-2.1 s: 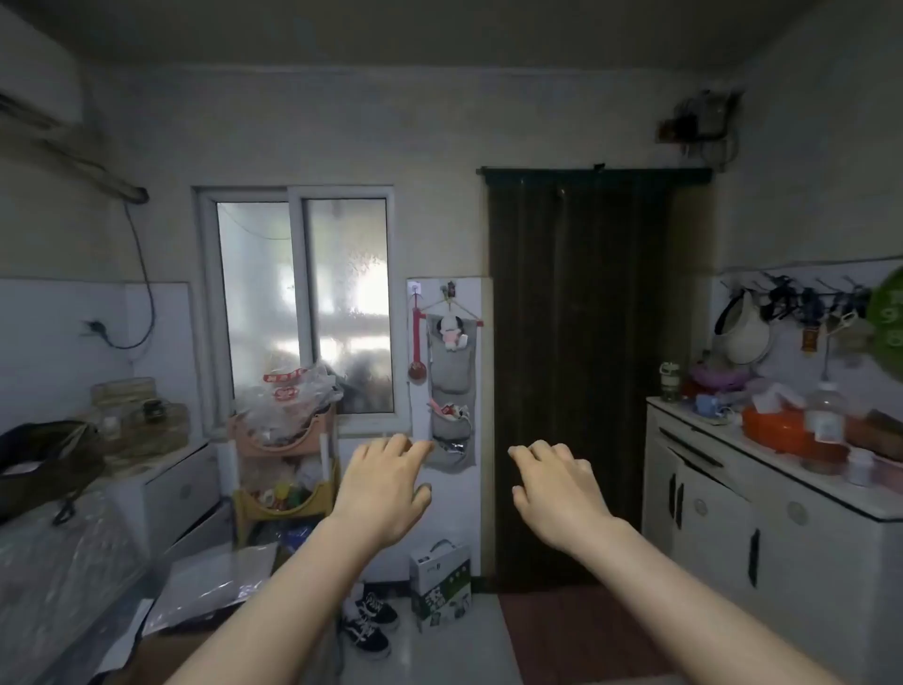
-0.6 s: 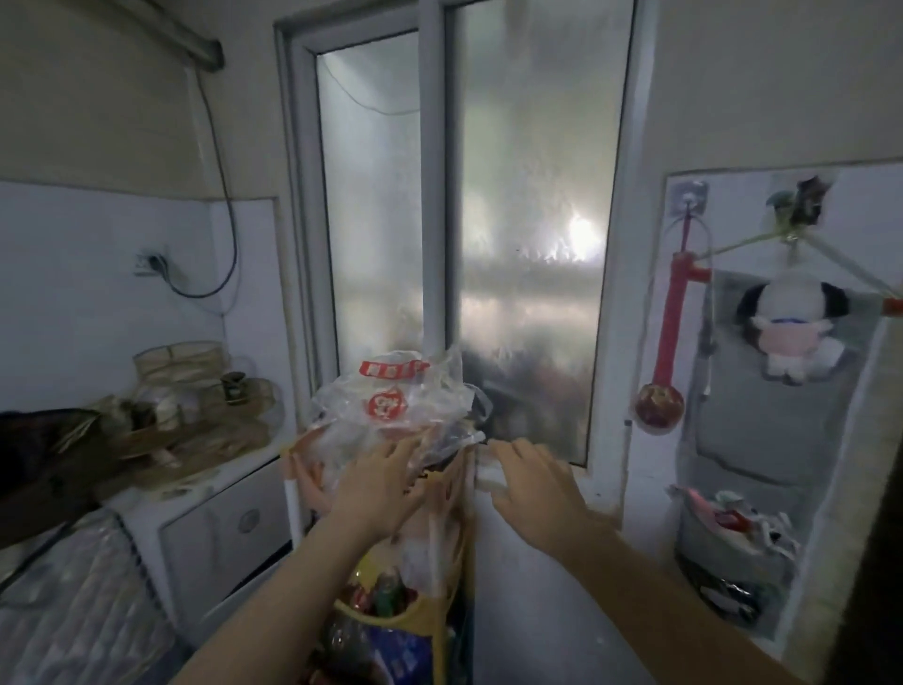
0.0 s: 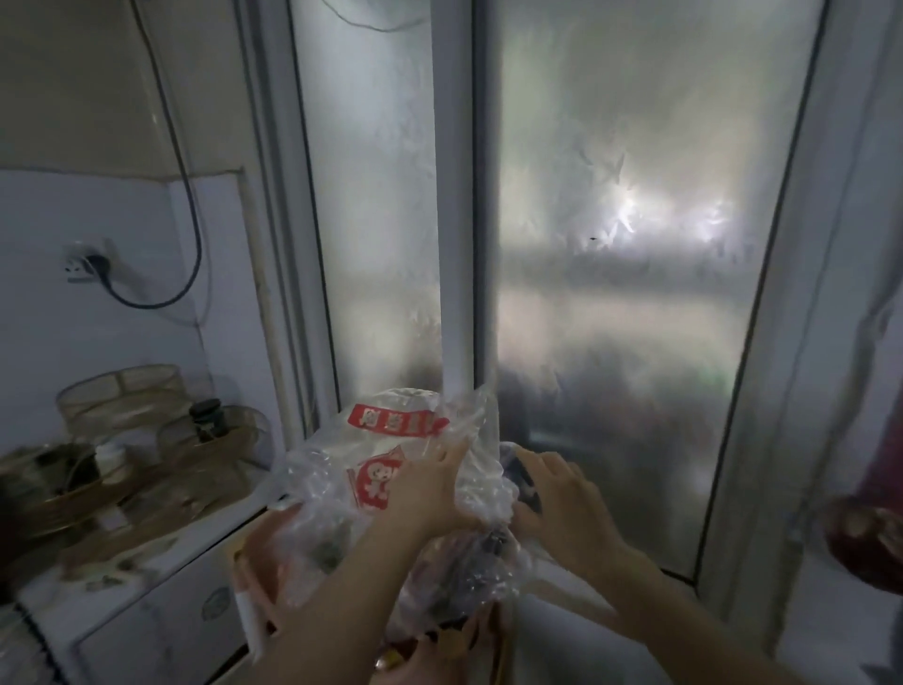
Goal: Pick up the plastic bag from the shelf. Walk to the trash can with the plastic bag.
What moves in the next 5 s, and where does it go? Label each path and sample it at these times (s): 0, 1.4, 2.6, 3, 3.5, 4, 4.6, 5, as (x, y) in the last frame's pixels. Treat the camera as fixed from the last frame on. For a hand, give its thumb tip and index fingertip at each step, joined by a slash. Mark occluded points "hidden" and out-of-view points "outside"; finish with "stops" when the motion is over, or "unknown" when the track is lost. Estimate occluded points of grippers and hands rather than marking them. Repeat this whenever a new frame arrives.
clear plastic bag with red print: (402, 473) (658, 489) hidden hidden hidden hidden hidden hidden
left hand: (492, 523)/(471, 432) (695, 333)/(698, 281) unknown
right hand: (506, 489)/(508, 446) (817, 416)/(819, 383) unknown

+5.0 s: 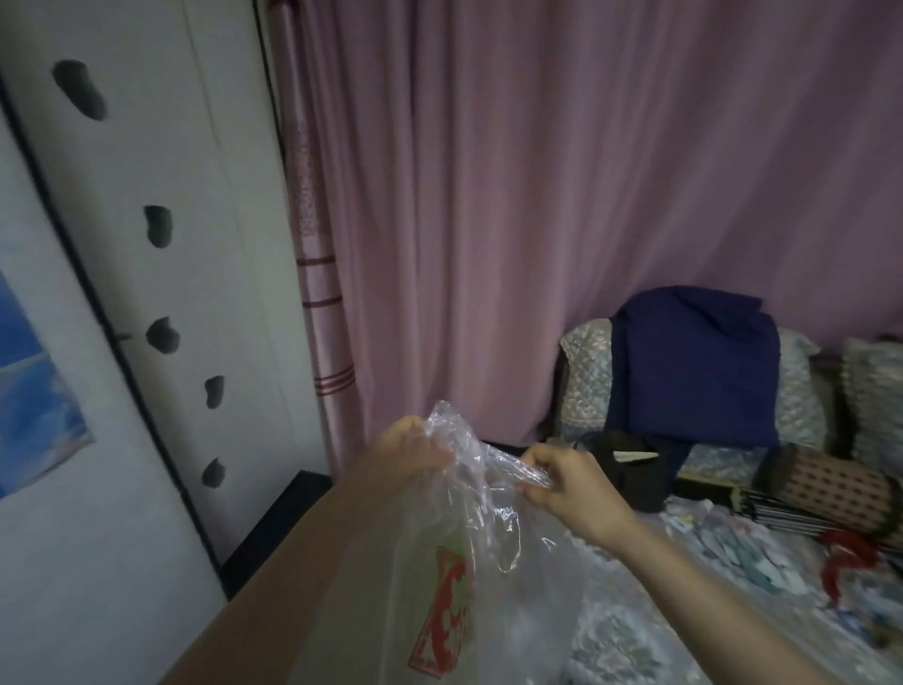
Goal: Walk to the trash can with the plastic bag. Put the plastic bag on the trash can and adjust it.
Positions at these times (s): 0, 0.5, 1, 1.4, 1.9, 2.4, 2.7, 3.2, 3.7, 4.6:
clear plastic bag with red print: (454, 558) (453, 425) (461, 432) (457, 500) (454, 566) (447, 568) (448, 573) (457, 578) (458, 571) (460, 586)
left hand: (452, 455)/(441, 447) (458, 371)/(451, 366) (442, 398)/(441, 398) (424, 485)/(409, 489) (430, 541)/(413, 538) (439, 567)/(424, 559) (429, 570)/(415, 566) (432, 562)/(425, 565) (421, 559)/(415, 555) (430, 602)/(433, 549)
right hand: (514, 487)/(521, 478) (492, 401)/(502, 369) (478, 442)/(487, 434) (482, 504)/(482, 506) (476, 562)/(474, 565) (459, 545)/(460, 549) (456, 573)/(484, 577) (478, 587)/(483, 576) (489, 568)/(494, 569) (484, 603)/(512, 589)

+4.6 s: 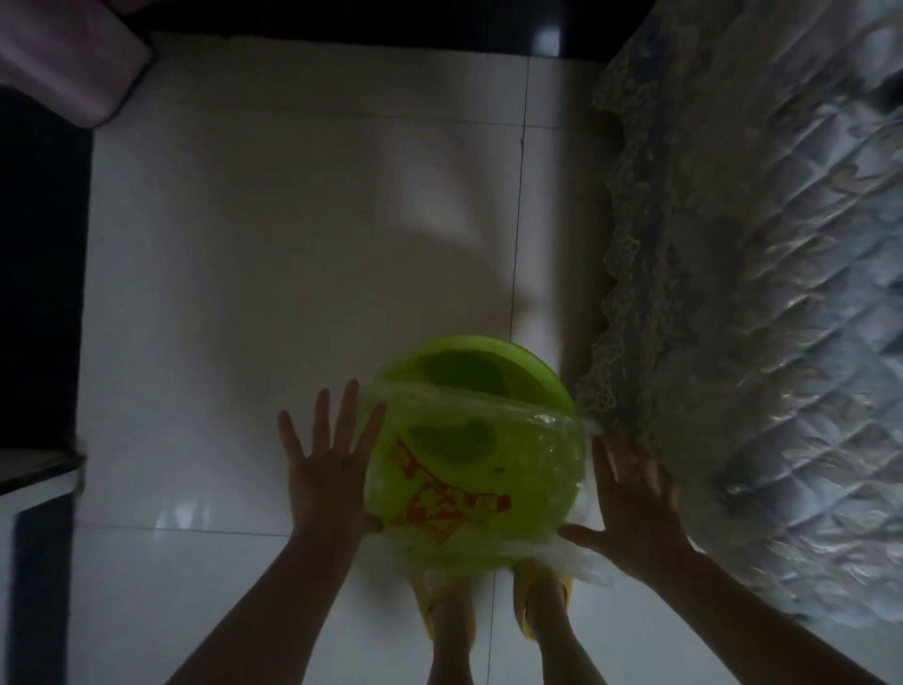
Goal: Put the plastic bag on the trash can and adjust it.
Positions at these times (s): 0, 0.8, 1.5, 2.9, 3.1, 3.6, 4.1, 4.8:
clear plastic bag with red print: (473, 473) (479, 435) (475, 445) (450, 490) (450, 484) (448, 488) (454, 479) (459, 482)
left hand: (400, 512)/(375, 394) (407, 385)/(391, 328) (348, 426)/(316, 426) (354, 561)/(353, 567) (357, 556)/(350, 561) (373, 559)/(374, 544) (334, 571)/(319, 537) (410, 536)/(328, 441)
right hand: (544, 522)/(600, 434) (549, 376)/(540, 332) (610, 424)/(612, 417) (519, 596)/(520, 581) (518, 588)/(515, 571) (518, 587)/(515, 572) (541, 587)/(546, 555) (601, 488)/(590, 486)

